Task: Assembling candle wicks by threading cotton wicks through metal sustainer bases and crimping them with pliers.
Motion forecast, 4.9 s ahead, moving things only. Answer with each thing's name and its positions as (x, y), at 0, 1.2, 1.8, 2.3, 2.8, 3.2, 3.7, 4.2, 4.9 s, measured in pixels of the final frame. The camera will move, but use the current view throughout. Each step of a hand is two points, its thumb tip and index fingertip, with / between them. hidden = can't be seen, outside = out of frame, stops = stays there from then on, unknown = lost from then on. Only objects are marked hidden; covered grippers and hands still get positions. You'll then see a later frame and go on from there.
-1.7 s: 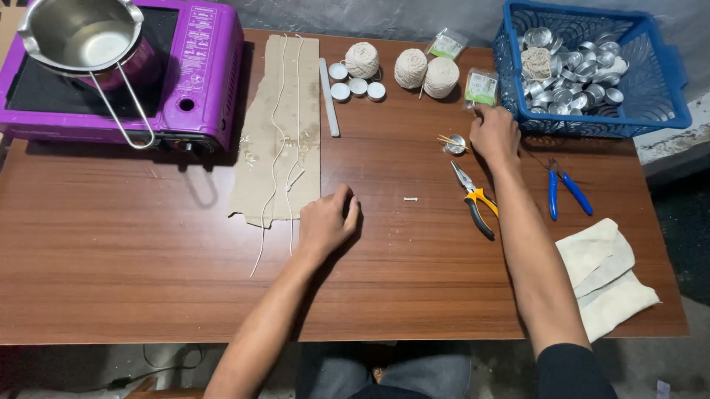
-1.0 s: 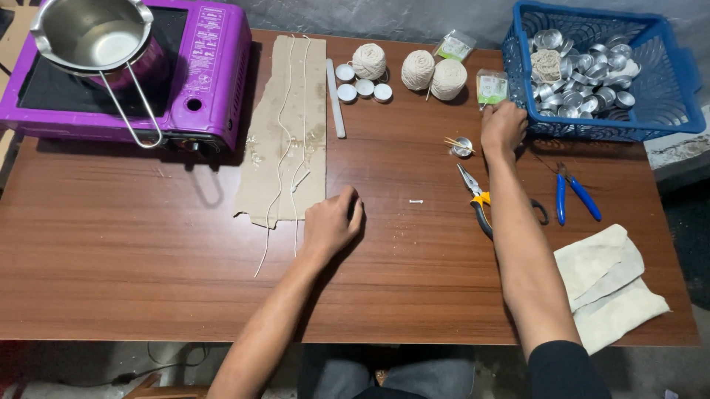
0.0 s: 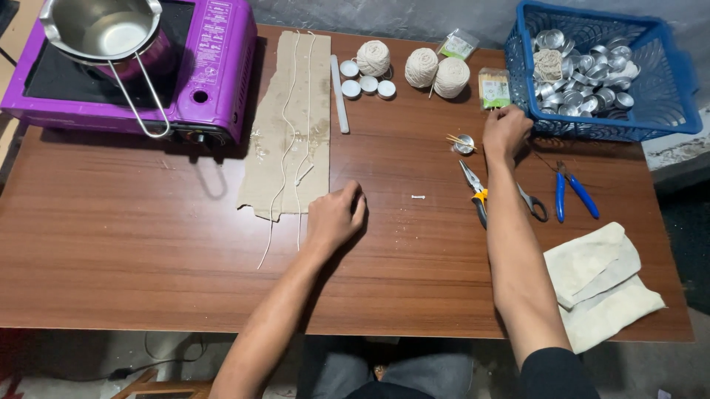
pair of wooden toothpicks: hidden (490, 110) (495, 129) (412, 216) (412, 217) (408, 216) (404, 214) (405, 214) (409, 220)
left hand: (360, 199)/(357, 197) (360, 199)/(357, 198) (359, 197)/(356, 194) (402, 226)/(409, 195) (397, 223)/(407, 213) (396, 221)/(405, 216) (395, 218)/(402, 215) (395, 218)/(401, 215) (399, 226)/(405, 219)
right hand: (498, 113)/(495, 116) (502, 108)/(493, 113) (504, 137)/(500, 149) (427, 218)/(424, 222) (423, 213)/(418, 213) (423, 209)/(416, 204) (416, 218)/(411, 205) (416, 218)/(412, 210) (420, 216)/(417, 208)

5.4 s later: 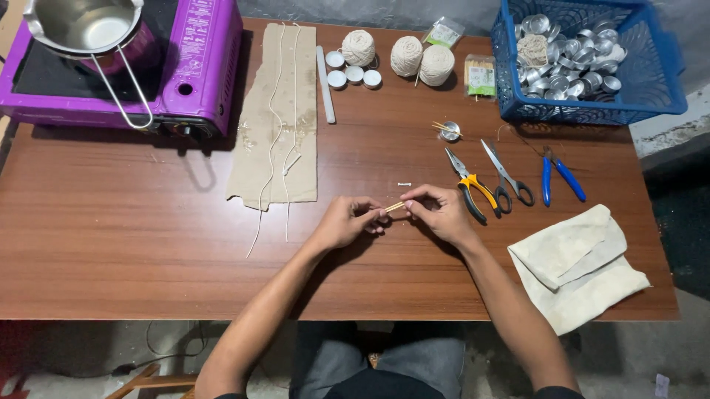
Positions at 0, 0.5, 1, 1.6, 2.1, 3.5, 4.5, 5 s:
pair of wooden toothpicks: (395, 206) (393, 201) (393, 197) (389, 190) (390, 191) (391, 201) (386, 203) (380, 203)
short wick with metal base: (405, 184) (405, 184) (405, 184) (403, 185) (398, 187) (386, 201) (385, 205) hidden
left hand: (384, 213)/(388, 210) (381, 209)/(384, 208) (379, 203)/(382, 202) (377, 196)/(381, 196) (379, 199)/(383, 199) (380, 205)/(385, 204) stops
right hand: (407, 202)/(402, 196) (413, 200)/(410, 180) (483, 157)/(483, 153) (406, 185)/(407, 184) (403, 193)/(401, 186) (389, 205)/(384, 194) (388, 207)/(382, 198) (391, 209)/(384, 206)

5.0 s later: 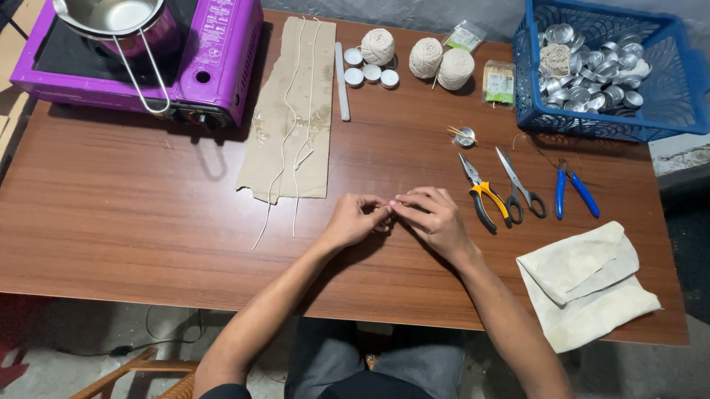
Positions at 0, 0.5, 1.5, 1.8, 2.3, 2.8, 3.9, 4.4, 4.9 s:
pair of wooden toothpicks: (389, 205) (393, 208) (401, 213) (399, 217) (399, 219) (403, 212) stops
left hand: (390, 208)/(394, 209) (394, 212)/(400, 213) (394, 217)/(402, 213) (394, 218)/(401, 213) (393, 223)/(400, 217) (400, 219)/(406, 217) stops
right hand: (400, 212)/(394, 208) (405, 220)/(397, 211) (408, 216)/(404, 206) (410, 221)/(405, 213) (405, 223)/(401, 220) (407, 216)/(399, 211) stops

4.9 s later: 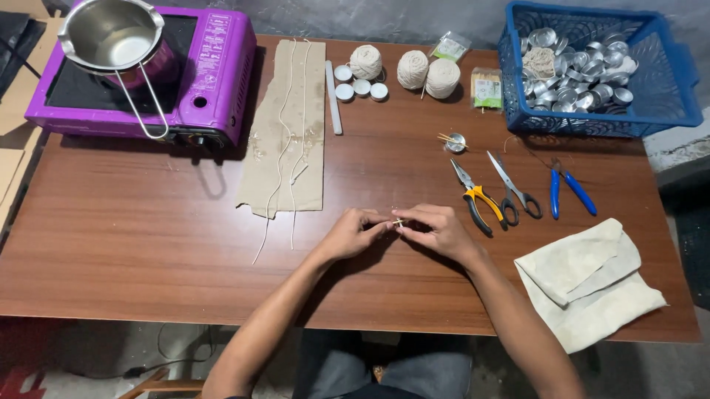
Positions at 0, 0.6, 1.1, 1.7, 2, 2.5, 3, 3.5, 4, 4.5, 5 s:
right hand: (398, 230)/(392, 216) (407, 218)/(397, 215) stops

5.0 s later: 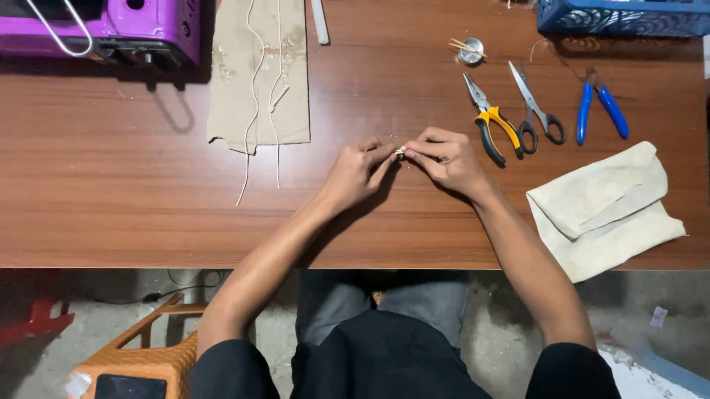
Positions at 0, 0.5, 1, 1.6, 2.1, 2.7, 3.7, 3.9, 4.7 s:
left hand: (395, 159)/(402, 153) (388, 162)/(398, 156) (386, 157)/(391, 153) (394, 164)/(404, 157) (389, 168)/(396, 170) (388, 174)/(394, 171) (394, 164)/(396, 166) (388, 159)/(389, 161) (384, 157)/(384, 158)
right hand: (405, 152)/(398, 147) (409, 151)/(400, 143) (406, 152)/(399, 147) (406, 154)/(398, 147) (403, 159)/(396, 154) (401, 158)/(394, 153) (413, 149)/(409, 135) (523, 65)/(523, 68) (548, 72)/(551, 73)

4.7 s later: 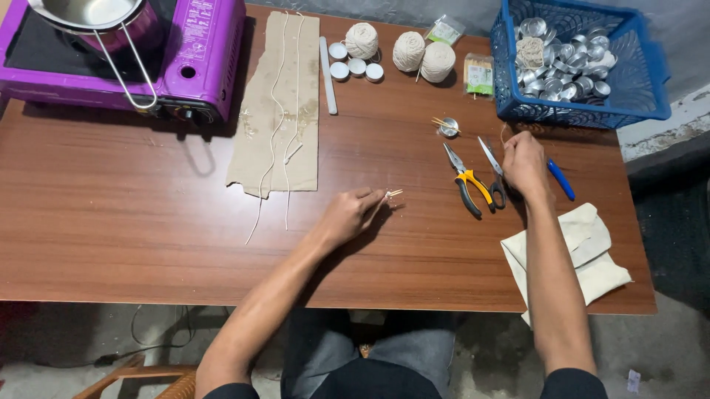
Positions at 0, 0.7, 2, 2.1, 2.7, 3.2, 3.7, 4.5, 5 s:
thin copper wire piece: (504, 132) (404, 201) (394, 205) (394, 204) (400, 202) stops
right hand: (509, 146)/(512, 147) (411, 187)/(399, 175) (396, 208)/(397, 178) (395, 206)/(394, 181) (406, 200)/(405, 188) (401, 207)/(394, 193) (403, 205)/(394, 191) (395, 205)/(391, 190) (397, 197)/(392, 188)

